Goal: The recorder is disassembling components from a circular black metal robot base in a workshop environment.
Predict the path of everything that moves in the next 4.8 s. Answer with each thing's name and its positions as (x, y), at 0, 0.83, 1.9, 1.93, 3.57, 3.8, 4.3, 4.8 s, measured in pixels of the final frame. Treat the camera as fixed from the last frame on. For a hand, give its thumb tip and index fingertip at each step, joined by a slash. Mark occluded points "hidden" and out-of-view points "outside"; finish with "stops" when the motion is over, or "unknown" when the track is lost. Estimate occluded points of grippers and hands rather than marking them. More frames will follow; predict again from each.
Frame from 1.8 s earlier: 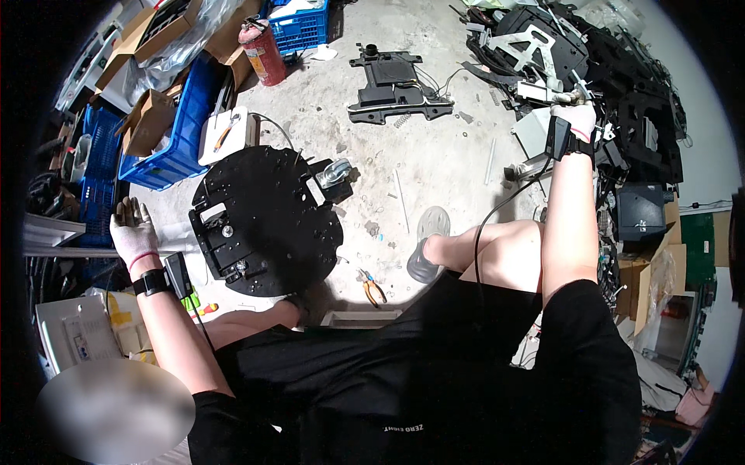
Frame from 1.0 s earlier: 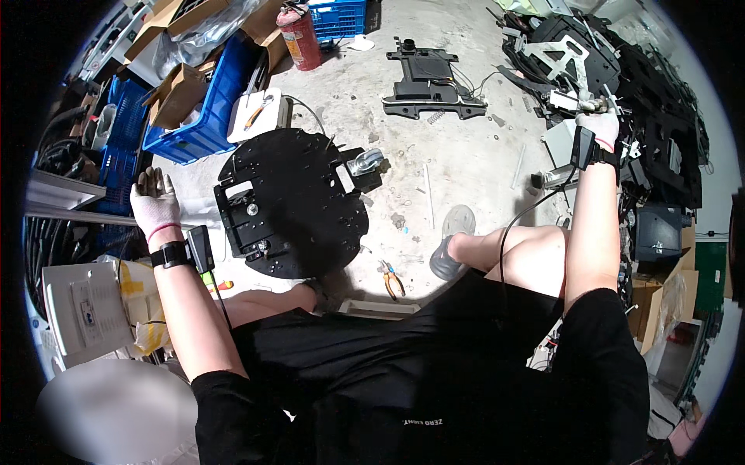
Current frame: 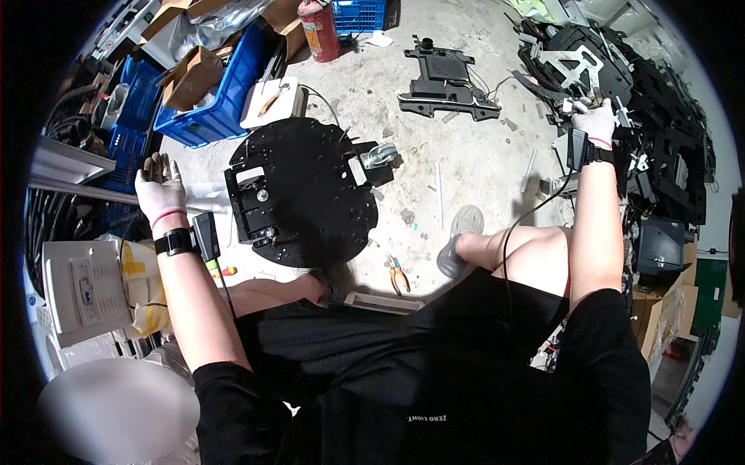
L-shaped hex key: (618, 108) hidden hidden hidden hidden hidden (389, 172) (391, 168)
left hand: (137, 175)/(147, 159) (188, 116)/(205, 106) (377, 164)/(379, 151) (376, 164)/(378, 151) (378, 166)/(376, 149) (376, 168)/(374, 150) stops
right hand: (605, 96)/(592, 89) (414, 168)/(413, 169) (384, 157)/(385, 159) (383, 157)/(385, 158) (382, 176)/(388, 181) (382, 178)/(390, 172) (402, 180)/(402, 175) (396, 165)/(396, 176)

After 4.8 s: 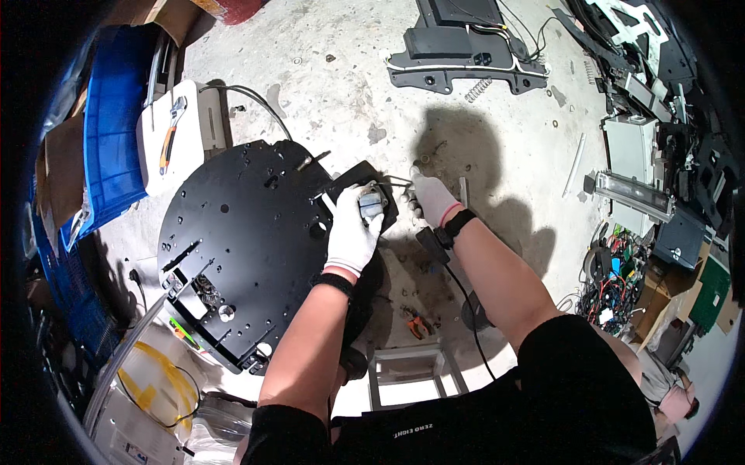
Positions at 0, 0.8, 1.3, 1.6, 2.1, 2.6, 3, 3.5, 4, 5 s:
L-shaped hex key: (396, 183) (352, 184) (408, 122) (396, 148) (394, 166) (392, 213) (397, 205) (397, 181) (391, 187) (387, 186)
right hand: (404, 177)/(406, 195) (376, 172)/(368, 164) (409, 154)/(407, 138) (409, 171)/(399, 156) (402, 170)/(395, 164) (381, 182)/(390, 181) (385, 191)/(380, 188) (395, 179)/(395, 185) (388, 186)/(386, 182) (384, 189)/(380, 186)

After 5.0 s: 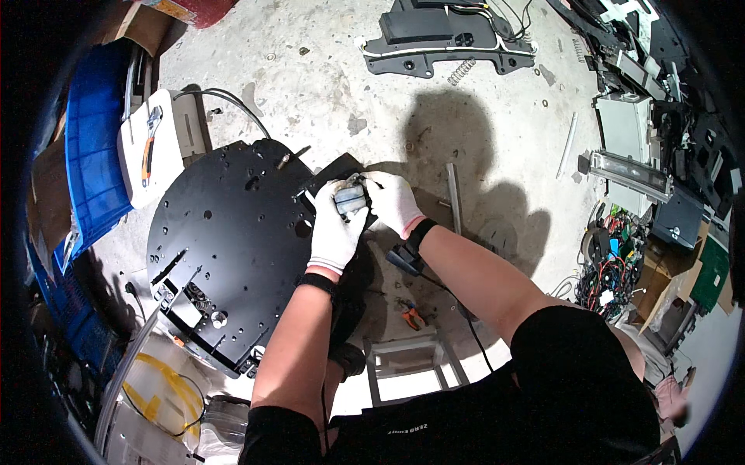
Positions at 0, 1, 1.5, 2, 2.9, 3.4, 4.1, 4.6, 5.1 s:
L-shaped hex key: (369, 180) (376, 135) (324, 188) (352, 179) (387, 169) (378, 167) (381, 152) (367, 161) (360, 176)
right hand: (366, 183)/(362, 180) (365, 151)/(370, 133) (323, 202)/(316, 191) (366, 180)/(360, 175) (390, 178)/(380, 167) (387, 169)/(379, 162) (393, 131)/(368, 149) (374, 140)/(361, 154) (384, 146)/(372, 153)

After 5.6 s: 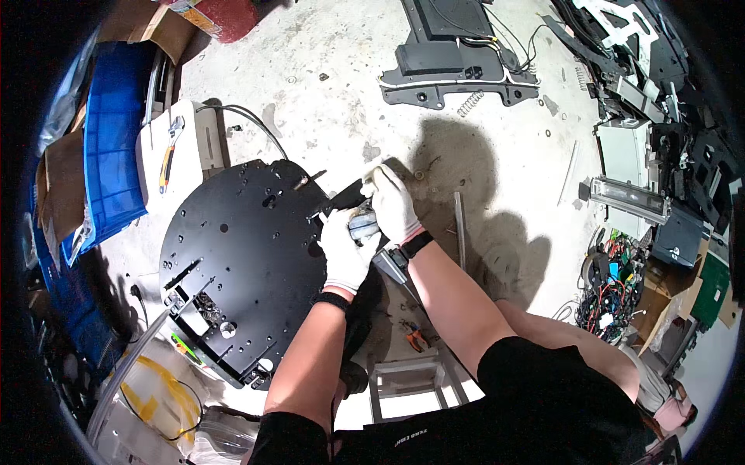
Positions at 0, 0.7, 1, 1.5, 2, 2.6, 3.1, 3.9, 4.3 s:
L-shaped hex key: (364, 202) (386, 189) (378, 193) (381, 184) (401, 188) (405, 211) (403, 198) (405, 202) (401, 205)
right hand: (379, 175)/(369, 181) (405, 175)/(394, 179) (393, 163)/(382, 169) (403, 159)/(394, 164) (439, 165)/(443, 165) (416, 230)/(417, 221) (413, 219)/(415, 214) (414, 200)/(406, 197) (413, 199)/(405, 200)

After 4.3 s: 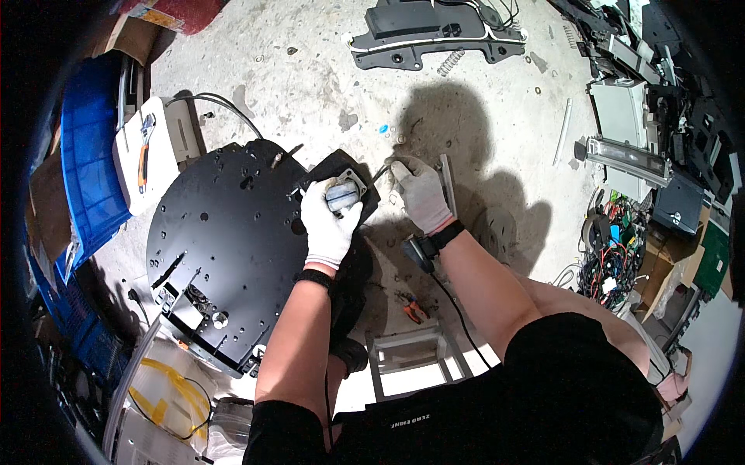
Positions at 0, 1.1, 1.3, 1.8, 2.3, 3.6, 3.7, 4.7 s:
L-shaped hex key: (382, 172) (378, 174) (376, 172) (379, 178) (383, 184) (373, 180) (375, 188) (396, 210)
right hand: (394, 165)/(386, 166) (391, 164)/(381, 165) (392, 161)/(383, 160) (368, 157)/(364, 175) (394, 165)/(391, 162) (387, 181)/(390, 180) (381, 185)/(377, 185) (403, 208)/(396, 201)

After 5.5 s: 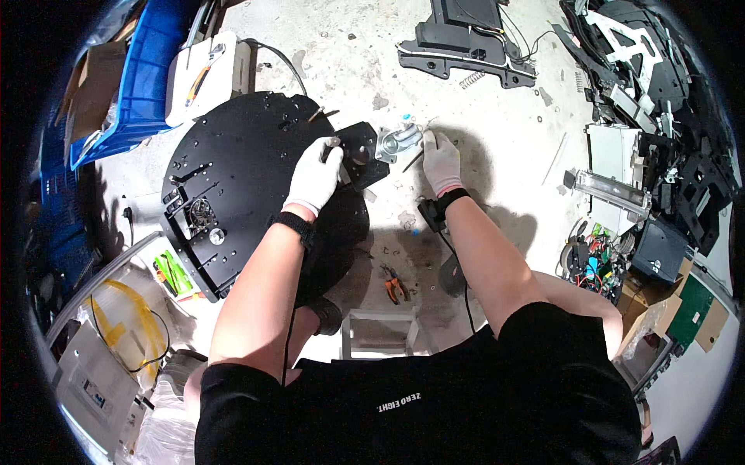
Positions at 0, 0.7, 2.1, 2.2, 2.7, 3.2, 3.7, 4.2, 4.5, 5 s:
round black metal base plate: (263, 192) (263, 192) (263, 192) (263, 192) (263, 192) (263, 192) (278, 190) (284, 190) (299, 200) (435, 147)
gray caster wheel: (399, 141) (399, 140) (399, 145) (406, 140) (421, 147) (419, 141) (427, 153) (427, 153) (427, 153) hidden
L-shaped hex key: (413, 160) (416, 132) hidden hidden hidden (431, 129) (506, 133) (563, 271) (552, 266) (613, 331)
left hand: (343, 150)/(340, 143) (374, 346)/(371, 323) (453, 350)/(434, 326) (454, 355)/(435, 330) (450, 361)/(435, 335) (398, 346)/(379, 319) (210, 229)/(210, 234) (199, 228)/(206, 226) (223, 226)/(222, 218) (498, 144)/(427, 127)
right hand: (429, 132)/(433, 133) (406, 136)/(408, 137) (416, 124)/(413, 135) (419, 123)/(417, 131) (426, 139)/(429, 136) (441, 129)/(455, 130) (513, 150)/(520, 144) (580, 283)/(576, 272) (582, 283)/(576, 267) (644, 324)/(645, 302)

